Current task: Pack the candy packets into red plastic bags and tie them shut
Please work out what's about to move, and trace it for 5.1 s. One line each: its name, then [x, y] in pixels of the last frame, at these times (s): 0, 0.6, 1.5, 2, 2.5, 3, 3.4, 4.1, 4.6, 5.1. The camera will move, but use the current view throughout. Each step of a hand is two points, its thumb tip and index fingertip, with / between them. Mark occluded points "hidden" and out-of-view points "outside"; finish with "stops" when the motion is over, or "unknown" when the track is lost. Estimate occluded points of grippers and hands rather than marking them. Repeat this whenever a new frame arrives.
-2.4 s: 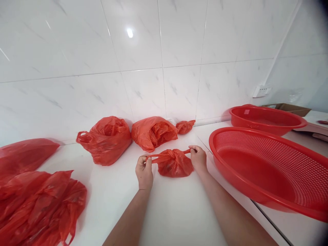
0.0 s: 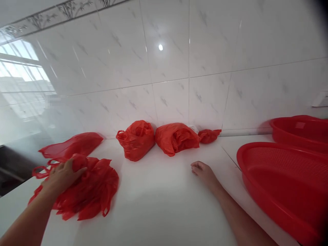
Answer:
thin red plastic bag: hidden hidden hidden hidden [185, 142] [185, 144] [185, 150] [193, 169] [182, 167] [179, 162]
left hand: [87, 161]/[76, 156] [168, 162]/[172, 151] [172, 157]/[170, 146] [181, 159]/[181, 146] [182, 160]/[180, 148] [179, 158]/[177, 149] [176, 154]/[174, 146] [177, 166]/[178, 159] [172, 164]/[174, 158] [164, 158]/[165, 156]
right hand: [194, 167]/[192, 167] [190, 169]/[187, 170] [177, 157]/[175, 151] [179, 152]/[182, 160] [184, 149]/[190, 142] [185, 152]/[185, 150] [191, 151]/[194, 150] [202, 165]/[202, 164] [181, 182]/[175, 173] [193, 174]/[194, 162]

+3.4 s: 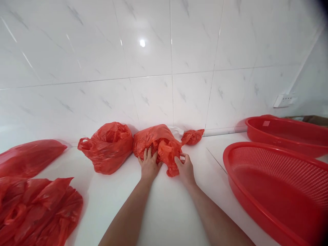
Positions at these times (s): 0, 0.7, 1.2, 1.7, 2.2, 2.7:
thin red plastic bag: [170, 156] [179, 179] [166, 180] [163, 172] [168, 168] [166, 169]
left hand: [160, 161]/[158, 151] [161, 178]/[162, 168] [154, 178]/[157, 168] [144, 169]/[147, 167] [139, 168]/[143, 166] [146, 171]/[138, 163]
right hand: [177, 157]/[180, 155] [189, 174]/[189, 172] [165, 200]/[158, 189] [180, 184]/[180, 170] [187, 175]/[197, 159] [182, 179]/[180, 174]

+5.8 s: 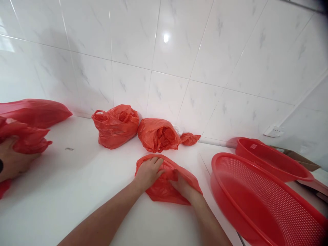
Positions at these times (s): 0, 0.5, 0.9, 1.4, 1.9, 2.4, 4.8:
left hand: [163, 168]/[162, 166] [163, 194]/[167, 167] [160, 166]/[164, 161] [151, 161]/[150, 165] [150, 154]/[148, 159] [149, 155]/[148, 159] [154, 157]/[152, 162]

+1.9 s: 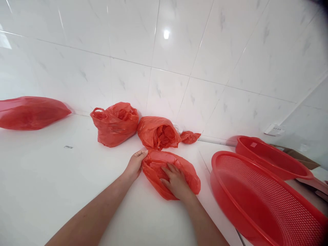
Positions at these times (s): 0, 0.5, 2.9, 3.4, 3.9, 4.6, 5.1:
smaller red plastic colander: [272, 157] [272, 157] [272, 157] [272, 157] [246, 162] [163, 181] hidden

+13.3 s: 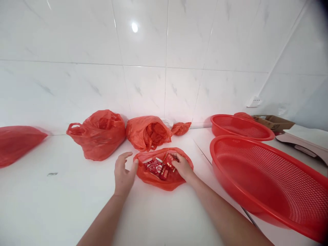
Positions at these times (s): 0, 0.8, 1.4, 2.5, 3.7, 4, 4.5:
red and white candy packets: [155, 167] [156, 165] hidden [151, 170] [149, 165] [158, 169] [154, 168]
red and gold candy packet: [170, 161] [175, 165] hidden [171, 164] [172, 161] [171, 162] [170, 165]
left hand: [139, 161]/[136, 156] [161, 175]/[158, 178] [152, 169]/[150, 171] [152, 175]/[150, 166] [160, 172]/[168, 167] [155, 168]/[160, 161] [152, 166]/[155, 162]
right hand: [173, 161]/[169, 155] [187, 162]/[183, 154] [193, 150]/[192, 149] [173, 166]/[168, 157] [174, 163]/[172, 158] [173, 161]/[173, 161] [178, 164]/[170, 155]

